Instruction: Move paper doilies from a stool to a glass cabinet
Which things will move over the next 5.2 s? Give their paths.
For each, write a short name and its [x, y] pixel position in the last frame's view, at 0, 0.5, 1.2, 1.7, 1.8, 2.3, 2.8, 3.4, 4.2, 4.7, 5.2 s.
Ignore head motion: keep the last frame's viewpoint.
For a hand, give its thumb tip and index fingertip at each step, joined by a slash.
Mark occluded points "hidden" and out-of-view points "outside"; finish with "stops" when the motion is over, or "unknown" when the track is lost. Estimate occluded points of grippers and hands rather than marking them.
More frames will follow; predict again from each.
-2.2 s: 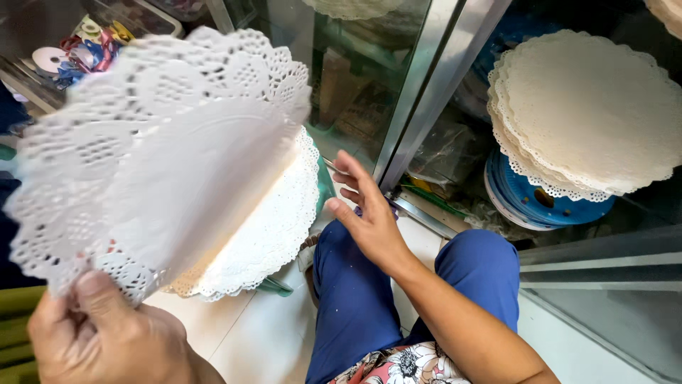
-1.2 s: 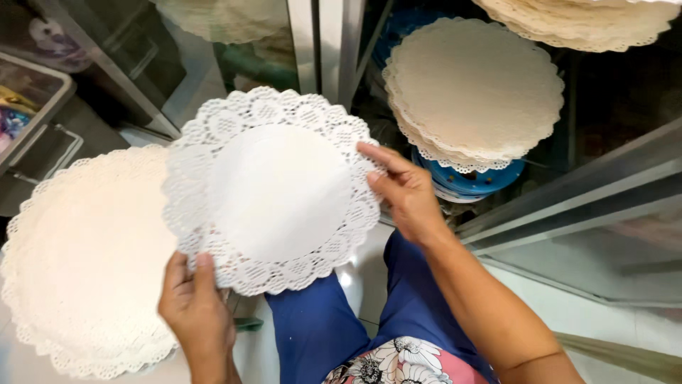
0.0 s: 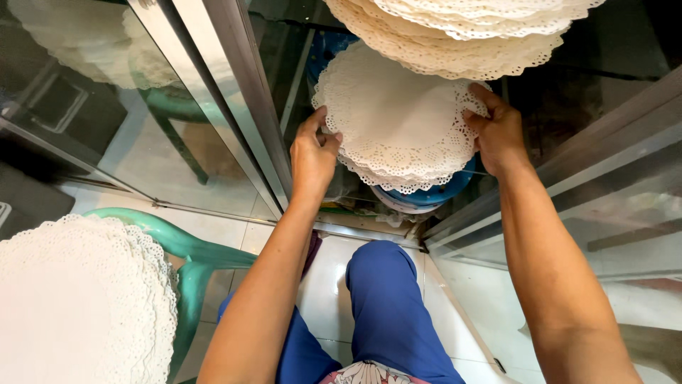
large white lace paper doily: [399, 110] [406, 103] [422, 95] stops
large white lace paper doily: [59, 318] [59, 318] [59, 318] [59, 318] [59, 318] [59, 318] [55, 329] [32, 337] outside [52, 341] [88, 325]
left hand: [338, 138]/[324, 110] [338, 135]/[329, 115] [224, 284]/[212, 254] [104, 383]/[79, 365] [115, 378]/[89, 360] [154, 364]/[103, 345] [162, 363]/[105, 341] outside/[66, 373] outside outside outside
right hand: [465, 113]/[473, 86] [429, 137]/[425, 107] [385, 176]/[375, 154] [362, 184]/[354, 158] [330, 211]/[314, 189] [193, 351]/[155, 359] [189, 343]/[154, 347] [193, 347]/[135, 350] [160, 322]/[163, 257] [179, 306]/[174, 256] [211, 285]/[209, 241]

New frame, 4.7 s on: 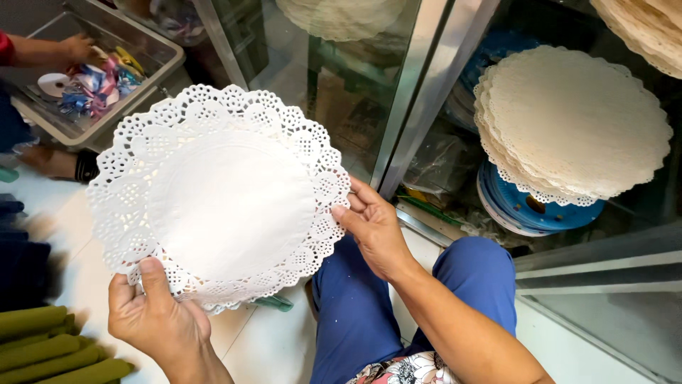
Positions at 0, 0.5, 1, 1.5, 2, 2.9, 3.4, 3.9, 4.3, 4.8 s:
large white lace paper doily: [229, 203] [258, 201] [357, 188] [511, 152] [568, 127] [561, 120] [574, 120] stops
left hand: [147, 260]/[149, 286] [180, 253]/[179, 275] [274, 232]/[271, 261] [428, 180]/[424, 170] [501, 122]/[487, 103] [493, 138]/[480, 102] [365, 194]/[359, 165] [279, 251]/[255, 218] [294, 258]/[259, 220] [291, 254]/[256, 220]
right hand: [334, 211]/[336, 173] [362, 205]/[363, 173] [453, 192]/[451, 171] [601, 163]/[617, 143] [648, 141]/[656, 125] [628, 151]/[654, 127] [533, 157]/[544, 129] [336, 245]/[321, 226] [317, 247]/[301, 232] [315, 241]/[299, 222]

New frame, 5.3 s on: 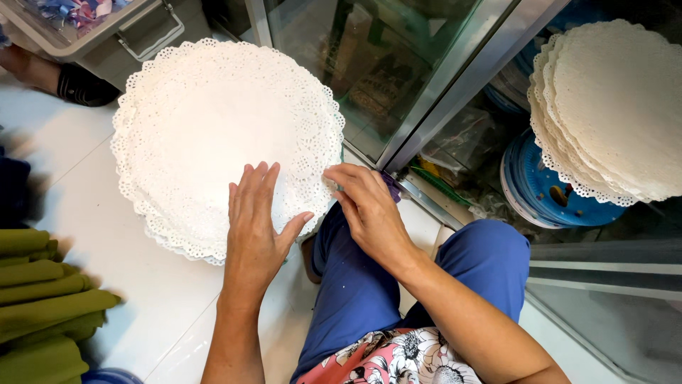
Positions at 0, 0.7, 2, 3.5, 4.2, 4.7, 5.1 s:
large white lace paper doily: [234, 141] [231, 143] [355, 125] [615, 110] [642, 108] stops
left hand: [312, 214]/[276, 166] [296, 209]/[279, 171] [271, 144]/[263, 135] [547, 103]/[552, 82] [536, 132]/[542, 97] [361, 171]/[361, 143] [304, 195]/[293, 166]
right hand: [338, 193]/[322, 171] [323, 217]/[292, 201] [469, 167]/[509, 115] [671, 150]/outside [662, 151]/outside [565, 176]/[576, 148] [553, 169]/[566, 137]

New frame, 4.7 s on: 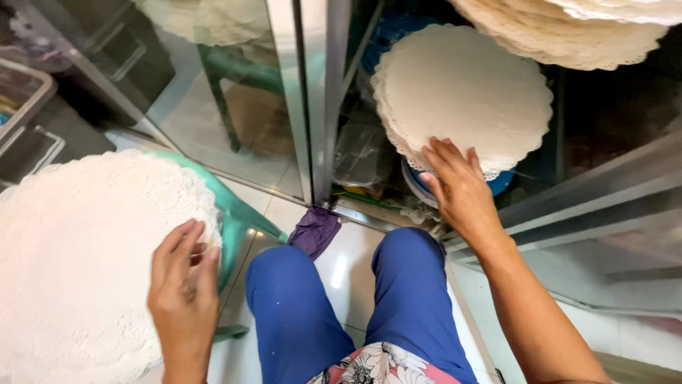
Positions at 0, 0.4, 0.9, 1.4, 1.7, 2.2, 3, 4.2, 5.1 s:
large white lace paper doily: [96, 265] [96, 265] [96, 265] [96, 265] [101, 261] [78, 259] [127, 238] [464, 110] [470, 101]
left hand: [214, 252]/[203, 226] [173, 291]/[148, 270] [205, 292]/[153, 264] [196, 292]/[150, 266] [187, 292]/[149, 266] [113, 320]/[109, 291] outside [396, 126]/[398, 101] [406, 118]/[400, 93]
right hand: [424, 177]/[424, 150] [400, 181]/[398, 150] [237, 276]/[216, 261] [220, 261]/[196, 250] [224, 258]/[183, 251] [192, 299]/[165, 280] [241, 232]/[257, 173] [526, 117]/[535, 94] [489, 134]/[509, 97]

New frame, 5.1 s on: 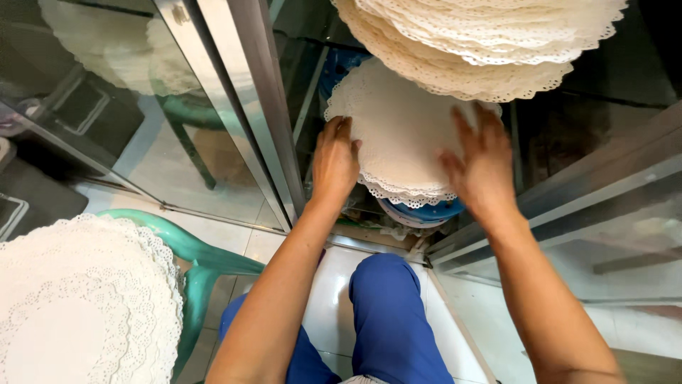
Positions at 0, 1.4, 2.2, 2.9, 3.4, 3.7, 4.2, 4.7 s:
small white lace paper doily: [51, 341] [51, 341] [51, 341] [62, 332] [63, 331] [77, 331] [37, 361] [141, 353]
left hand: [359, 143]/[350, 119] [123, 350]/[81, 335] [113, 346]/[111, 349] [129, 339]/[119, 343] [96, 352]/[100, 351] [76, 366]/[71, 367] outside outside
right hand: [438, 152]/[451, 114] [163, 365]/[132, 359] [152, 321]/[140, 301] [143, 332]/[124, 309] [154, 331]/[138, 301] [165, 331]/[145, 311] [144, 342]/[138, 307] [194, 331]/[197, 260]

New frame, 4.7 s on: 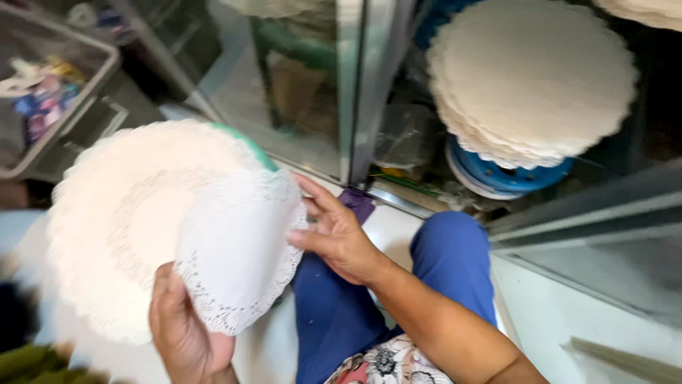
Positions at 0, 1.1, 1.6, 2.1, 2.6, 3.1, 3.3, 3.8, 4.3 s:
small white lace paper doily: [239, 247] [526, 92] stops
left hand: [178, 278]/[187, 279] [447, 149]/[436, 117] [338, 207]/[336, 180] [189, 252]/[177, 231] [178, 259]/[163, 238] [220, 246]/[201, 229] [218, 244]/[209, 241] [209, 244]/[210, 247] [191, 247]/[196, 246]
right hand: [290, 237]/[295, 176] [550, 114]/[567, 81] [553, 121]/[581, 76] [499, 112]/[505, 82] [452, 129]/[453, 93] [251, 229]/[234, 207] [247, 228]/[234, 209] [242, 235]/[232, 213] [238, 244]/[221, 232]

